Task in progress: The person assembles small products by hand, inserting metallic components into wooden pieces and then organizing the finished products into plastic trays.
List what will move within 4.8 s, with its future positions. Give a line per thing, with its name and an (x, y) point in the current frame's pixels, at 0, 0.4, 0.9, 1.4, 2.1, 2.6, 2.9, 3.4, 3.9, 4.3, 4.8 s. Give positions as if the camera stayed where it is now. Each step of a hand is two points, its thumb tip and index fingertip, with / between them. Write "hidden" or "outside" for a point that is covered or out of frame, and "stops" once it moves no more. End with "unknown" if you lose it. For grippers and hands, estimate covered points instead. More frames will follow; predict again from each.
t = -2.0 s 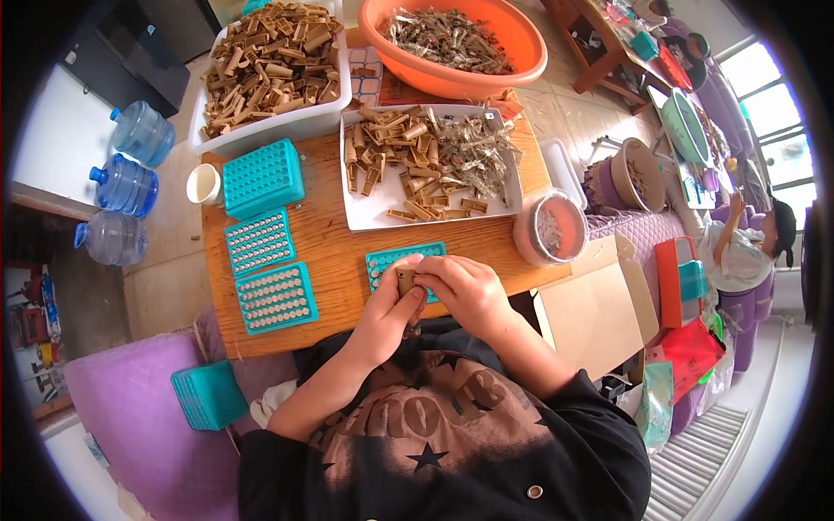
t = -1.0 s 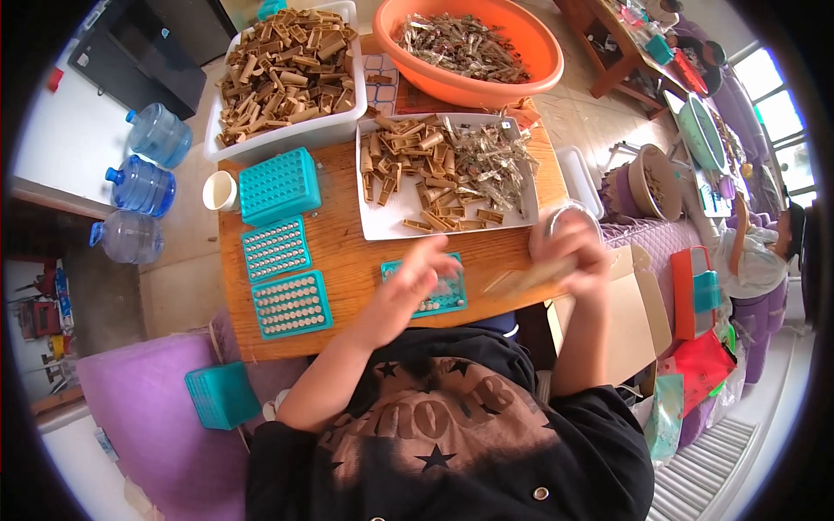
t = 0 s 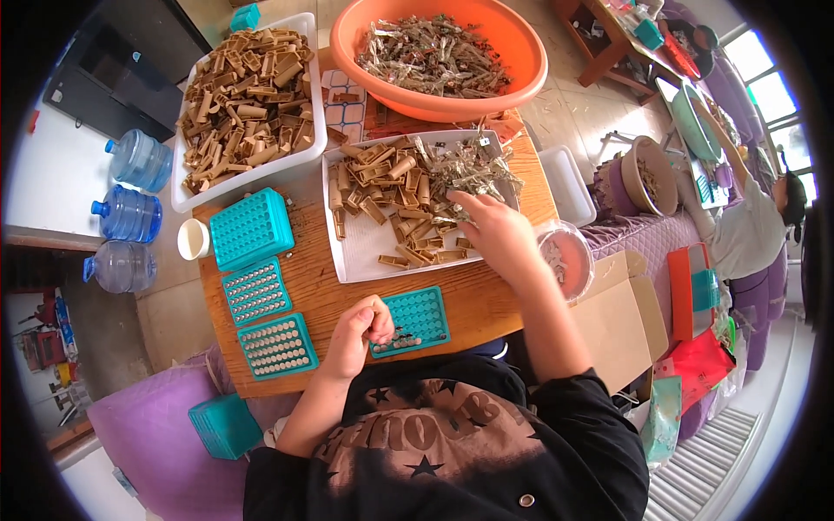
tan half-cylinder battery housing: hidden hidden (341, 356) (364, 374) (352, 380) (363, 363) (368, 369) (366, 366) (378, 358) (376, 351) (362, 344)
LED module with bundled silver wire: hidden (483, 243) (450, 335) (421, 407) (405, 358) (385, 356) (385, 359) (388, 358) (397, 360) (417, 360) (385, 363)
left hand: (371, 310)/(375, 331) (377, 323)/(394, 337) (377, 340)/(386, 323) (401, 365)/(409, 345) (398, 364)/(400, 345) (378, 363)/(382, 333) (388, 372)/(383, 341) (375, 361)/(374, 328) (371, 344)/(369, 327) (378, 346)/(372, 327) (358, 333)/(360, 310)
right hand: (463, 221)/(463, 208) (497, 234)/(487, 219) (433, 380)/(424, 368) (438, 413)/(430, 404) (416, 366)/(416, 355) (397, 363)/(398, 354) (392, 368)/(394, 359) (397, 369)/(396, 334) (399, 360)/(402, 347) (397, 359)/(394, 340) (425, 319)/(421, 303)

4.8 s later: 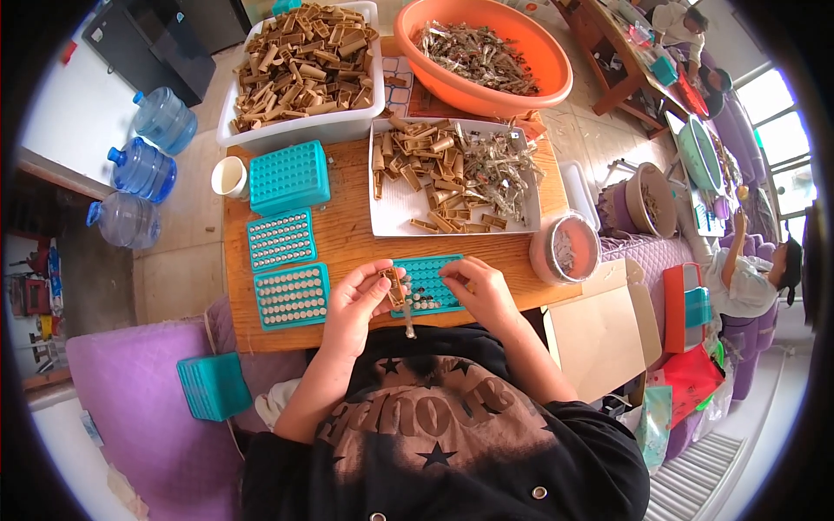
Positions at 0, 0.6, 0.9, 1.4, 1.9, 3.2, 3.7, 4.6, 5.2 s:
tan half-cylinder battery housing: (394, 287) (407, 299) (401, 301) (386, 292) (396, 293) (397, 292) (399, 291) (400, 289) (381, 288)
LED module with bundled silver wire: (408, 317) (406, 332) (398, 335) (387, 323) (397, 327) (397, 330) (399, 329) (411, 319) (399, 303)
left hand: (386, 281)/(389, 262) (408, 296)/(412, 277) (404, 295)/(407, 278) (382, 283)/(386, 268) (389, 284)/(393, 270) (384, 282)/(393, 270) (397, 289)/(401, 268) (390, 297)/(390, 273) (368, 291)/(367, 273)
right hand: (449, 280)/(447, 264) (421, 294)/(421, 284) (427, 291)/(427, 280) (429, 292)/(424, 282) (425, 286)/(424, 280) (422, 289)/(424, 281) (414, 288)/(413, 279) (406, 286)/(403, 270) (414, 189)/(423, 186)

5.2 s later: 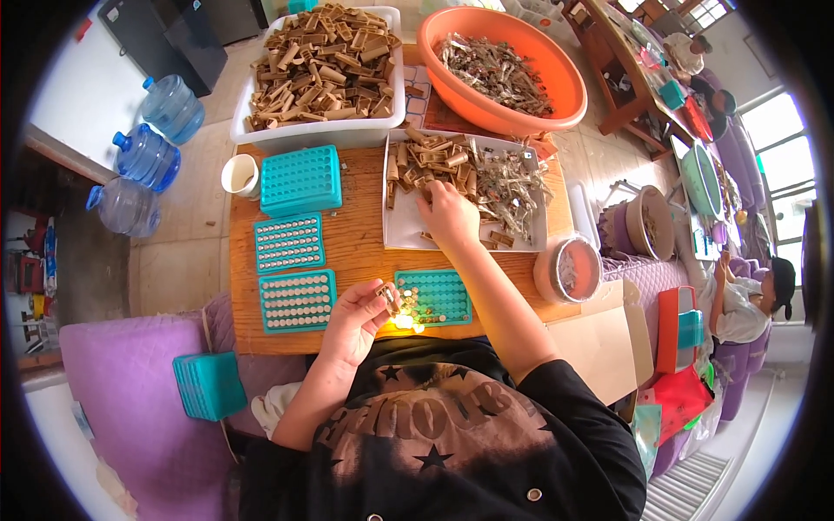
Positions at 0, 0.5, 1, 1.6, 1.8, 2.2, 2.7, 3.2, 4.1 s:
tan half-cylinder battery housing: (390, 298) (394, 287) (401, 288) (408, 295) (402, 304) (413, 299) (421, 316) (438, 331) (387, 307)
LED module with bundled silver wire: (407, 314) (409, 310) (423, 308) (403, 287) (395, 279) (421, 308) (458, 349) (428, 370) (401, 343)
tan half-cylinder cover: hidden (416, 281) (411, 288) (415, 294) (407, 303) (417, 297) (421, 313) (439, 328) (390, 305)
left hand: (377, 300)/(377, 283) (386, 292)/(382, 271) (402, 301)/(394, 276) (417, 306)/(414, 278) (422, 317)/(420, 289) (414, 307)/(409, 286) (425, 325)/(419, 296) (442, 334)/(445, 316) (410, 320)/(409, 319)
right hand: (425, 201)/(434, 198) (417, 307)/(415, 268) (419, 308)/(423, 289) (411, 312)/(411, 288) (428, 311)/(430, 278) (409, 313)/(409, 278) (434, 330)/(431, 304) (429, 333)/(429, 300) (562, 264)/(560, 259)

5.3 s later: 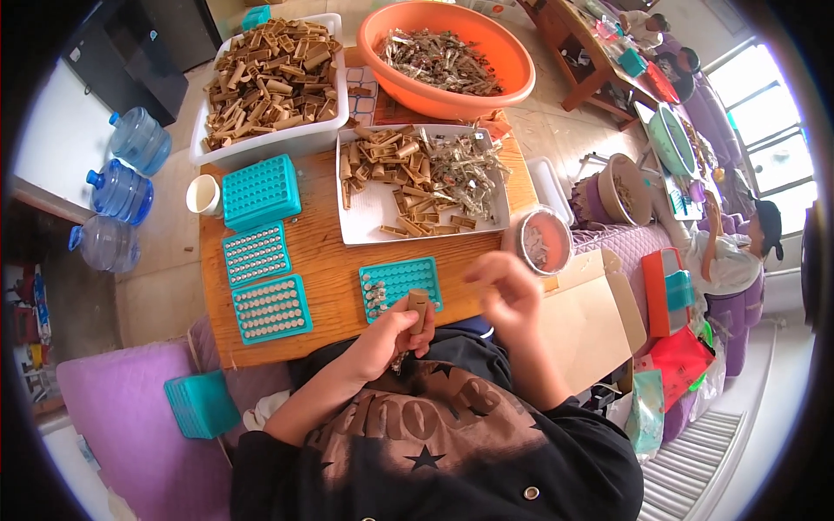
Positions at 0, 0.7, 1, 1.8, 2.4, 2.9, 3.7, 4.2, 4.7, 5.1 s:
tan half-cylinder battery housing: (416, 307) (400, 304) (405, 306) (564, 214) hidden hidden hidden hidden hidden hidden
tan half-cylinder cover: (418, 305) (402, 302) (406, 305) (563, 212) hidden hidden hidden hidden hidden hidden
tan half-cylinder battery housing: (394, 232) (394, 232) (394, 232) (380, 220) (414, 332) (377, 296) (369, 299) stops
LED module with bundled silver wire: hidden hidden hidden hidden hidden (489, 189) (414, 289) (406, 291) (401, 287) (398, 277)
left hand: (415, 308)/(432, 314) (403, 307)/(415, 312) (407, 315)/(416, 320) (377, 235)/(378, 224) (413, 329)/(409, 340) (394, 289)/(389, 305) (424, 298)/(427, 263) (404, 296)/(403, 276) (392, 286)/(395, 276) (400, 289)/(396, 268)
right hand: (477, 292)/(481, 287) (421, 301)/(418, 295) (421, 306)/(417, 293) (567, 217)/(573, 210) (450, 199)/(454, 190) (509, 173)/(500, 168) (442, 277)/(434, 261) (414, 288)/(411, 281) (409, 299)/(408, 278) (411, 279)/(415, 268)

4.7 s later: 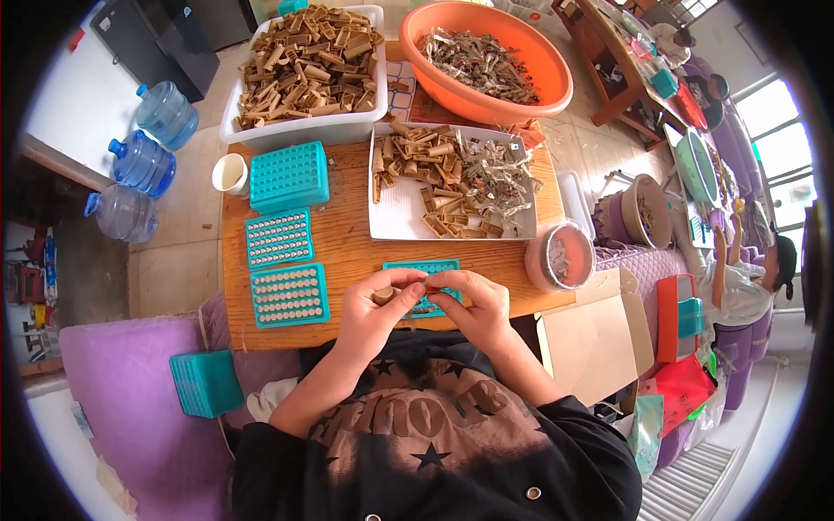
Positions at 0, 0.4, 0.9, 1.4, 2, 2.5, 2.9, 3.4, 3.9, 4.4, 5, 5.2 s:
tan half-cylinder battery housing: (383, 296) (388, 295) (392, 286) (397, 278) (398, 298) (393, 291) (398, 287) (357, 283) (357, 288) (378, 288) (387, 291) (374, 293)
LED module with bundled silver wire: (426, 287) (424, 276) (436, 277) (408, 281) (420, 325) (426, 333) (419, 327) (389, 305) (389, 307) (401, 307) (404, 315) (386, 325)
left hand: (418, 284)/(420, 274) (425, 288)/(422, 267) (410, 287)/(410, 269) (400, 289)/(402, 254) (412, 318)/(406, 285) (390, 295)/(388, 266) (388, 287)/(384, 271) (344, 277)/(351, 266) (345, 279)/(352, 270) (371, 281)/(374, 269) (379, 288)/(384, 274) (365, 283)/(371, 272)
right hand: (432, 299)/(435, 278) (436, 280)/(441, 269) (456, 265)/(452, 261) (420, 285)/(419, 285) (415, 302)/(415, 301) (413, 319)/(415, 271) (416, 308)/(421, 280) (413, 285)/(409, 269) (414, 287)/(407, 276) (411, 285)/(410, 277) (400, 291)/(396, 278) (403, 268)/(400, 254)

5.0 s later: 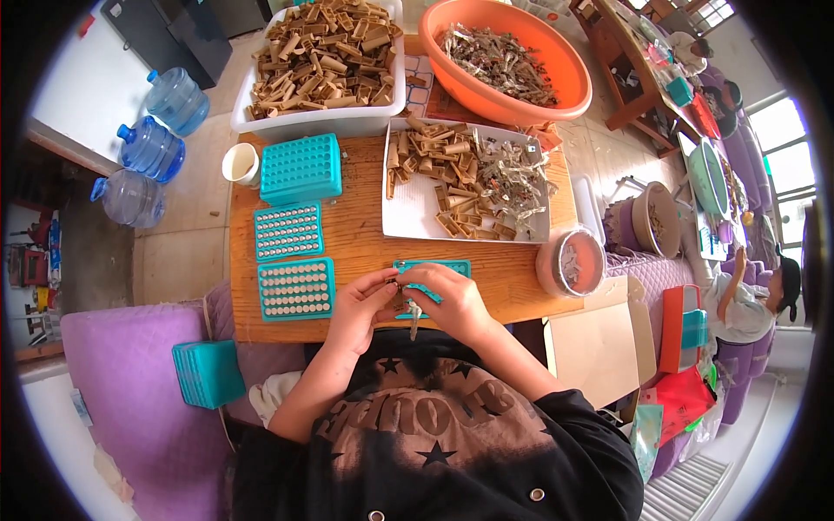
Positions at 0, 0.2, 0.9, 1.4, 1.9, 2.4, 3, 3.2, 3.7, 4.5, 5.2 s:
tan half-cylinder battery housing: (397, 289) (384, 290) (396, 286) (402, 275) (400, 281) (387, 283) (386, 264) (387, 269) (388, 266) (388, 268) (391, 277)
LED module with bundled silver wire: (413, 314) (395, 323) (405, 314) (414, 306) (417, 318) (400, 311) (407, 285) (403, 286) (407, 297) (406, 300) hidden
tan half-cylinder cover: hidden hidden hidden hidden hidden hidden (423, 262) (424, 282) (427, 265) (402, 268) (398, 276)
left hand: (390, 285)/(395, 271) (375, 280)/(382, 268) (390, 281)/(395, 265) (403, 286)/(405, 258) (389, 285)/(397, 269) (371, 278)/(379, 260) (370, 265)/(370, 247) (371, 270)/(369, 252) (379, 271)/(375, 246) (387, 283)/(378, 253) (398, 288)/(397, 258)
right hand: (411, 291)/(408, 277) (414, 266)/(413, 252) (410, 281)/(410, 271) (408, 282)/(412, 272) (405, 280)/(399, 269) (465, 197)/(466, 188) (412, 280)/(414, 268) (405, 288)/(407, 279) (423, 275)/(424, 251) (405, 282)/(412, 259) (400, 300)/(395, 270)

